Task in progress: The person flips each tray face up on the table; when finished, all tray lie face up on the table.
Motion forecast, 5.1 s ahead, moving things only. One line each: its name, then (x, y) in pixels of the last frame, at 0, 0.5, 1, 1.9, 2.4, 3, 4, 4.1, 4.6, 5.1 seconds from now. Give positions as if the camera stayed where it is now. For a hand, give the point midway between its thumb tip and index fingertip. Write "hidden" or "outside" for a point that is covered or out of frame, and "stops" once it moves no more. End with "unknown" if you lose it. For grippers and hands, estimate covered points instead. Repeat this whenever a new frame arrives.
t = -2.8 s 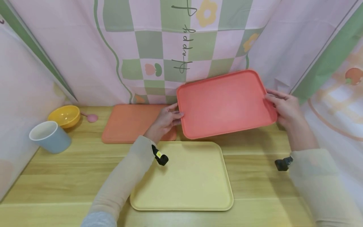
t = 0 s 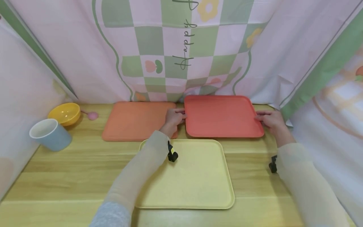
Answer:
left hand: (195, 112) (197, 114) (198, 116) (199, 116) (195, 114) (185, 109) (169, 108) (167, 108) (156, 108) (143, 109)

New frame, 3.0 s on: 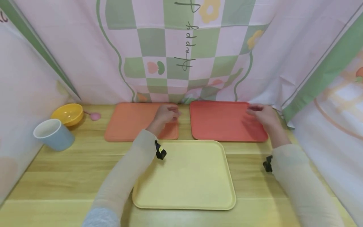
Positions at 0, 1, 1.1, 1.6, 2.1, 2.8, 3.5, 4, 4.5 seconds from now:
left hand: (187, 110) (170, 109) (168, 109) (158, 109) (145, 110) (129, 112) (118, 114) (119, 116) (119, 117)
right hand: (254, 108) (227, 108) (225, 109) (215, 109) (206, 109) (193, 108) (185, 110) (184, 114) (183, 116)

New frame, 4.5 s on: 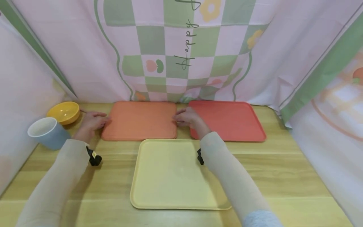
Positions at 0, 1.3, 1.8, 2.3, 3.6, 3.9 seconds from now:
orange tray: (141, 120) (139, 115) (140, 110) (140, 106) (162, 95) hidden
left hand: (116, 116) (114, 109) (113, 100) (114, 87) (153, 66) unknown
right hand: (182, 116) (182, 111) (186, 110) (185, 110) (156, 85) unknown

